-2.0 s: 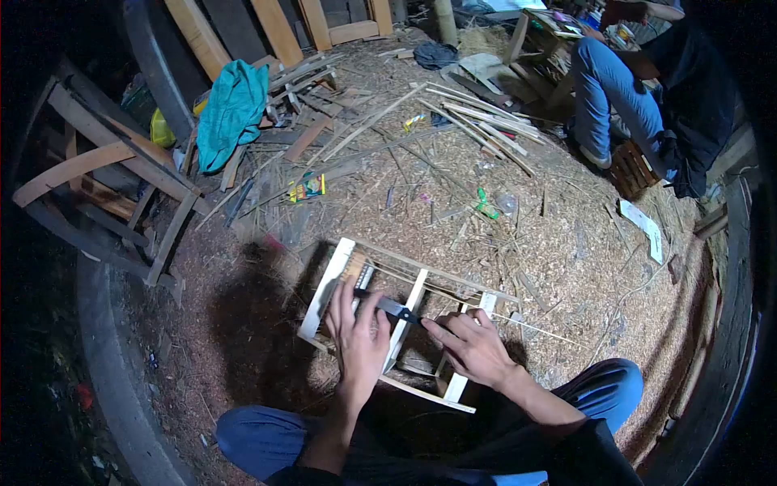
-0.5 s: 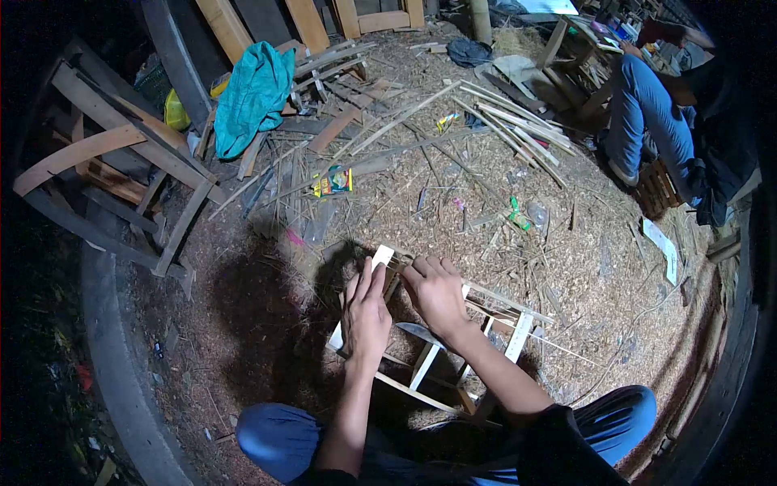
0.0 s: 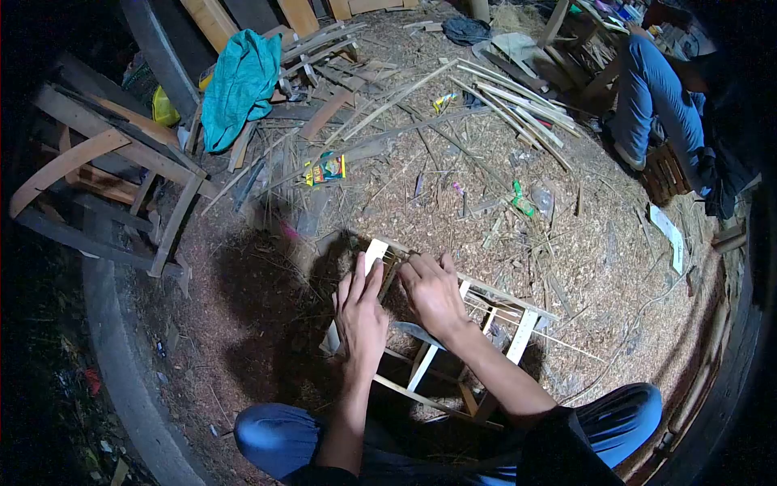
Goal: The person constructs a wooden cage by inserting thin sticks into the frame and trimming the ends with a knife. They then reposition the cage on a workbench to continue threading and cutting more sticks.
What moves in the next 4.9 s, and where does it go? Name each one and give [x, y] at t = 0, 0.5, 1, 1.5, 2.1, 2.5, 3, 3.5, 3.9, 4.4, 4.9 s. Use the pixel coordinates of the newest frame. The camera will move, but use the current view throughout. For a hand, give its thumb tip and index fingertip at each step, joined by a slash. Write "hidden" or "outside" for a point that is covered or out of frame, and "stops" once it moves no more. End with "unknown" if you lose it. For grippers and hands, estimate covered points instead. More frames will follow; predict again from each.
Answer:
wooden cage frame: [432, 338] [433, 339] [430, 339] [429, 338] [428, 338] [431, 339] [447, 345] stops
thin bamboo stick: [537, 333] [536, 333] [534, 332] [532, 332] [530, 332] [551, 341] [586, 358] stops
left hand: [374, 302]/[376, 260] [372, 292]/[373, 258] [368, 293]/[370, 260] [369, 296]/[369, 260] [370, 296]/[369, 258] [408, 288]/[402, 265] [514, 329]/[515, 318] [521, 328]/[522, 321] stops
right hand: [408, 281]/[405, 273] [407, 281]/[404, 271] [405, 281]/[401, 267] [405, 284]/[401, 272] [395, 279]/[393, 267] [484, 318]/[481, 304] [539, 339]/[539, 330] [541, 335]/[540, 323] stops

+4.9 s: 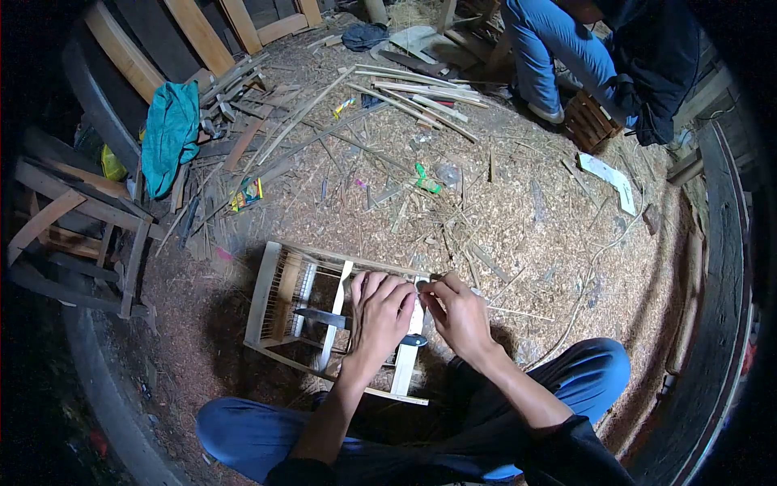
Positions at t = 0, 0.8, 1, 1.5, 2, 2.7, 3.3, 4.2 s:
thin bamboo stick: [495, 309] [424, 353] [431, 389] [428, 299] [428, 291] [421, 231] [397, 224] [396, 275]
right hand: [430, 299]/[429, 286] [427, 326]/[422, 296] [423, 331]/[418, 300] [439, 317]/[432, 293] [447, 288]/[437, 280] [432, 279]/[422, 260] [414, 273]/[409, 262] [412, 292]/[400, 272]

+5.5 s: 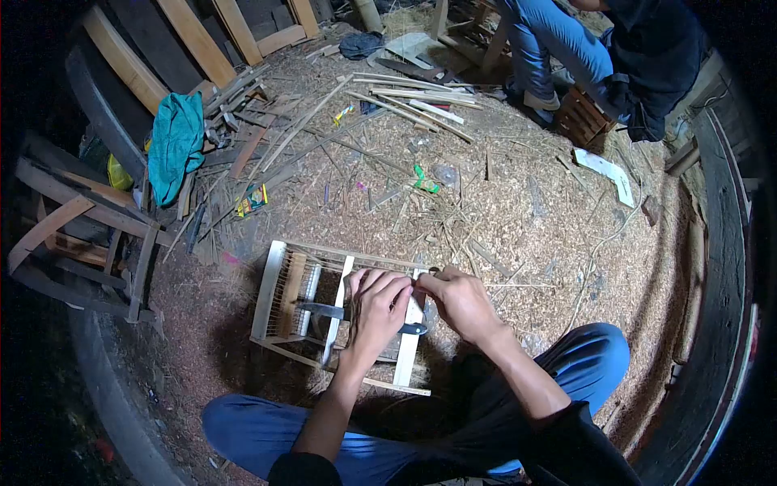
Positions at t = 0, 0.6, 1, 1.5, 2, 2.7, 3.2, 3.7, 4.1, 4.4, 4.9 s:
knife with dark handle: [344, 315] [344, 315] [344, 315] [344, 315] [344, 315] [410, 331] [429, 297] [420, 298] [418, 295] [453, 279] [426, 307]
thin bamboo stick: [492, 286] [480, 281] [481, 320] [486, 321] [416, 292] [426, 295] [460, 363] [400, 374] [373, 386] [381, 391] [397, 395]
left hand: [409, 286]/[407, 280] [407, 289]/[409, 280] [405, 290]/[408, 283] [409, 287]/[409, 280] [411, 285]/[411, 280] [410, 288]/[418, 281] [420, 303]/[416, 294] [408, 304]/[395, 291] [402, 304]/[385, 293] [411, 313]/[399, 307] [409, 309]/[418, 316]
right hand: [437, 293]/[425, 283] [431, 297]/[424, 284] [424, 306]/[424, 287] [424, 298]/[425, 283] [407, 336]/[413, 313] [454, 343]/[447, 320] [450, 308]/[461, 283] [439, 304]/[453, 290] [441, 298]/[445, 273] [478, 284]/[485, 273] [443, 314]/[458, 303]

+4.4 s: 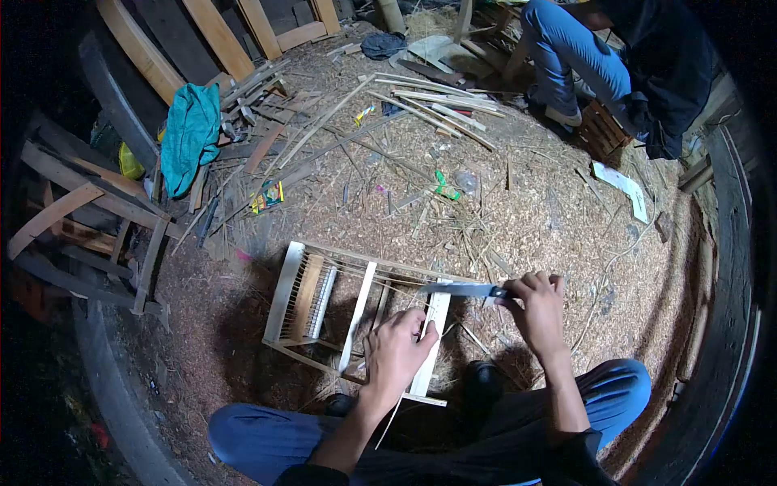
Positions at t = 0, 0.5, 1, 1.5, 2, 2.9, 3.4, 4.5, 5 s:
knife with dark handle: [476, 290] [448, 318] [442, 314] [442, 312] [443, 314] [438, 319] [443, 285] [435, 271] [488, 250]
thin bamboo stick: [398, 401] [413, 405] [413, 400] [413, 399] [414, 400] [412, 401] [427, 309] [447, 324] hidden
left hand: [433, 324]/[421, 317] [430, 319]/[437, 326] [432, 319]/[439, 335] [432, 319]/[440, 330] [431, 319]/[440, 334] [430, 319]/[440, 333] [422, 315]/[419, 308] [435, 332]/[441, 321] [480, 351]/[488, 347]
right hand: [501, 297]/[508, 286] [466, 327]/[480, 315] [462, 320]/[471, 307] [459, 318]/[468, 308] [460, 320]/[470, 310] [454, 324]/[466, 319] [466, 296]/[476, 299] [458, 286]/[469, 290] [510, 274]/[513, 278]

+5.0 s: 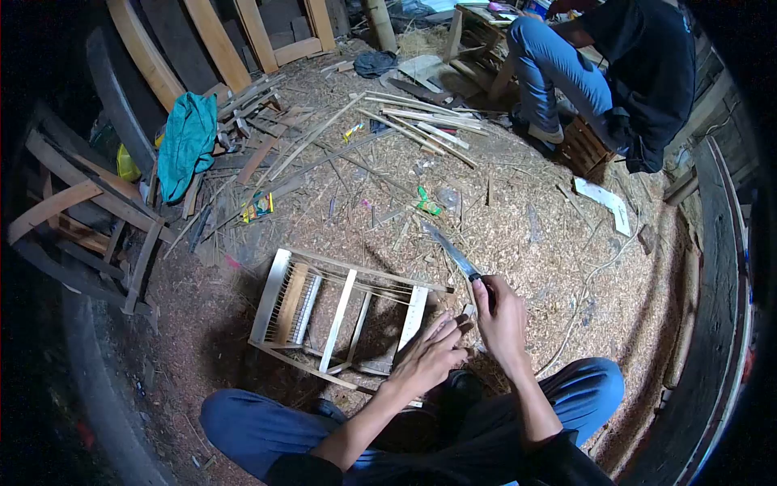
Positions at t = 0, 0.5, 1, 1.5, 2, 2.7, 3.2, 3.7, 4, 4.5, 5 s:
wooden cage frame: [341, 324] [342, 327] [339, 324] [340, 322] [346, 308] [352, 317] [348, 325] [390, 334] [390, 350] [390, 358] [387, 357]
knife with dark handle: [459, 259] [420, 262] [423, 265] [410, 286] [417, 260] [383, 232] [350, 272] [381, 297] [376, 301] [375, 289] [346, 306]
left hand: [453, 354]/[461, 351] [402, 308]/[404, 296] [401, 305]/[404, 297] [387, 297]/[387, 289] [379, 290]/[380, 278] [332, 307]/[334, 279] [308, 296]/[296, 269] [335, 305]/[336, 293] [337, 313]/[342, 303] [358, 314]/[349, 300] [355, 310]/[354, 301]
right hand: [479, 280]/[483, 285] [424, 303]/[442, 282] [417, 304]/[445, 287] [406, 311]/[437, 283] [411, 277]/[430, 231] [402, 265]/[411, 208] [367, 300]/[375, 300] [394, 320]/[406, 315] [391, 325]/[404, 318] [382, 310]/[397, 301] [364, 313]/[381, 308]

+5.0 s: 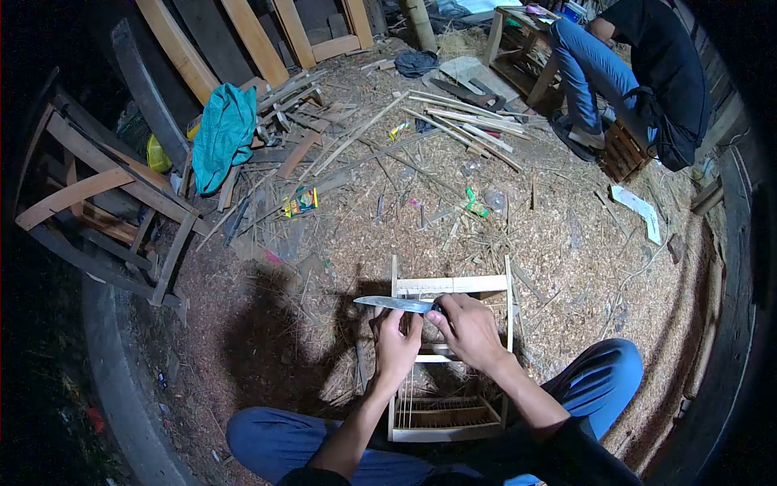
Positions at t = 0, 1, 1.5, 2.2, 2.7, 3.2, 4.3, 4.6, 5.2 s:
knife with dark handle: [410, 305] [406, 304] [413, 294] [403, 307] [413, 305] [406, 311] [402, 307] [428, 275] [447, 285]
left hand: [417, 309]/[415, 300] [415, 312]/[417, 310] [414, 308]/[418, 303] [413, 315]/[413, 312] [412, 312]/[417, 310] [412, 312]/[413, 302] [408, 312]/[410, 302] [411, 294]/[410, 283] [414, 296]/[413, 293]
right hand: [430, 313]/[445, 307] [426, 309]/[444, 307] [436, 301]/[452, 296] [420, 312]/[440, 308] [434, 305]/[448, 298] [428, 314]/[444, 309] [421, 311]/[439, 306] [445, 287]/[460, 287] [454, 313]/[464, 285]

